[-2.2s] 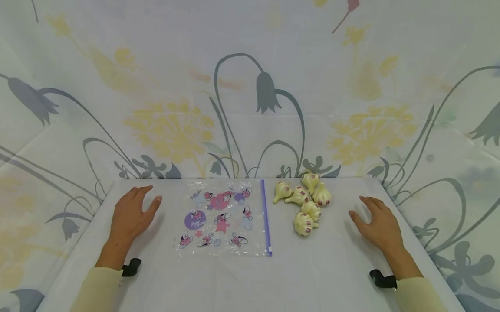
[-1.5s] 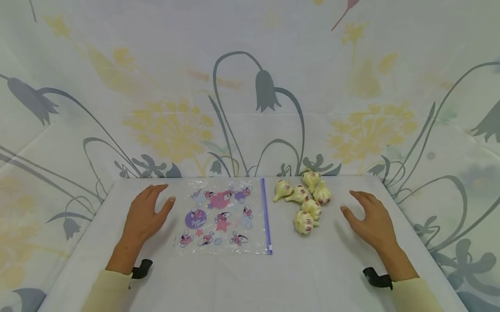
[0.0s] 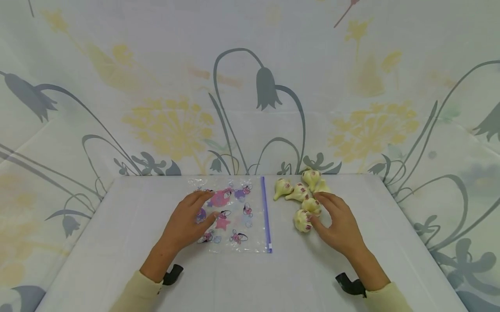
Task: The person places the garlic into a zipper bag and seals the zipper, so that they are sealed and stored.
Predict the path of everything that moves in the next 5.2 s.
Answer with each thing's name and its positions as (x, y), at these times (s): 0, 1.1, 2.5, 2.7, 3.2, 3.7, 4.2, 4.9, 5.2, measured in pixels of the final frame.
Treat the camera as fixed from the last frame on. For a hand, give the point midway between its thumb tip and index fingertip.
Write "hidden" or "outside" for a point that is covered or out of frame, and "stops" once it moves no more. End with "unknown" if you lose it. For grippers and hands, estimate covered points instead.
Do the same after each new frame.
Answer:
clear cartoon-print zipper bag: (224, 214) (223, 214) hidden (215, 217) stops
left hand: (219, 204) (246, 221) unknown
right hand: (314, 206) (281, 210) (266, 220) (265, 221) stops

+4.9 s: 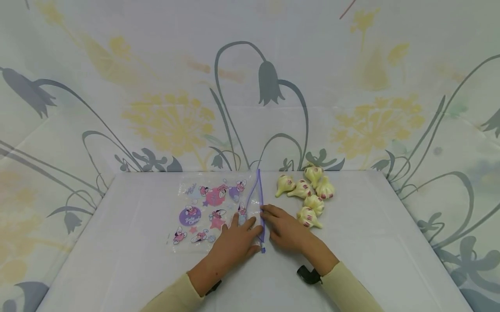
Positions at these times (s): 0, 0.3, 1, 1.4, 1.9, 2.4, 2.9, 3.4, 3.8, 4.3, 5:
garlic bulb: (308, 218) (308, 218) (308, 218) (299, 221) (297, 222) (288, 217) (278, 211) (268, 210) (261, 207) (255, 203) (254, 199)
right hand: (268, 220) (270, 221) (295, 217) (301, 222) (298, 221) (289, 216) (280, 212) (269, 208) (263, 205) (261, 202) (260, 199)

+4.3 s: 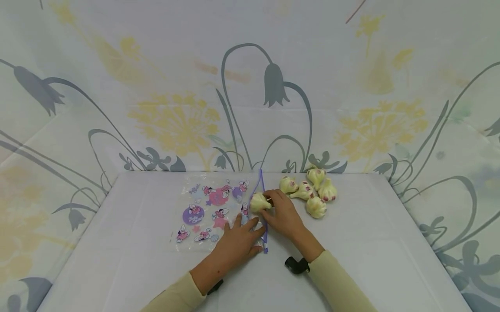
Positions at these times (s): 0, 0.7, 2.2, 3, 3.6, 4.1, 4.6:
garlic bulb: (258, 203) (257, 199) (245, 189) stops
right hand: (264, 203) (262, 199) (255, 193) (259, 195) (273, 198) (294, 201) (308, 203)

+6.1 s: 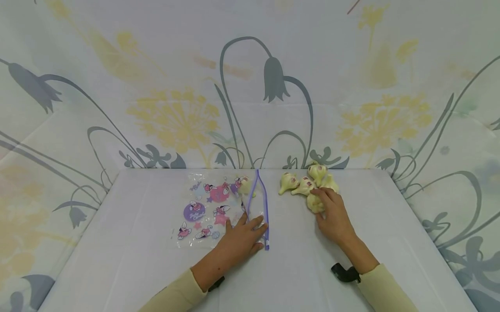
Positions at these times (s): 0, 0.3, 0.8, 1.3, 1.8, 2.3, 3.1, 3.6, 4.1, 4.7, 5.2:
garlic bulb: (315, 203) (314, 203) (312, 204) (305, 202) (293, 199) (284, 199) (270, 198) (263, 198) (258, 194) (252, 191) (250, 190)
right hand: (317, 202) (316, 202) (313, 202) (304, 201) (295, 198) (285, 199) (272, 198) (265, 195) (265, 192) stops

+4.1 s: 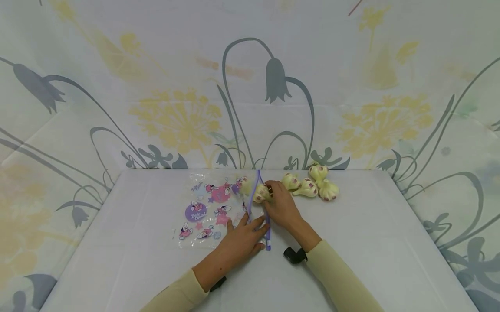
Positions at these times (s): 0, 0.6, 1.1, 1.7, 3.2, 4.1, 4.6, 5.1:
garlic bulb: (259, 194) (253, 191) (251, 190) (249, 189) stops
right hand: (267, 193) (263, 192) (263, 193) (262, 198) (263, 192) (278, 188) (292, 183) (308, 176)

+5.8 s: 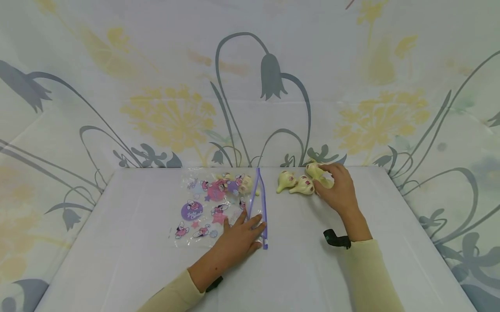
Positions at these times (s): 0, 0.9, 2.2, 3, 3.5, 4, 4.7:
garlic bulb: (327, 180) (326, 184) (329, 182) (318, 182) (315, 181) (307, 183) (293, 185)
right hand: (319, 174) (325, 182) (329, 182) (319, 181) (316, 179) (307, 182) (293, 185)

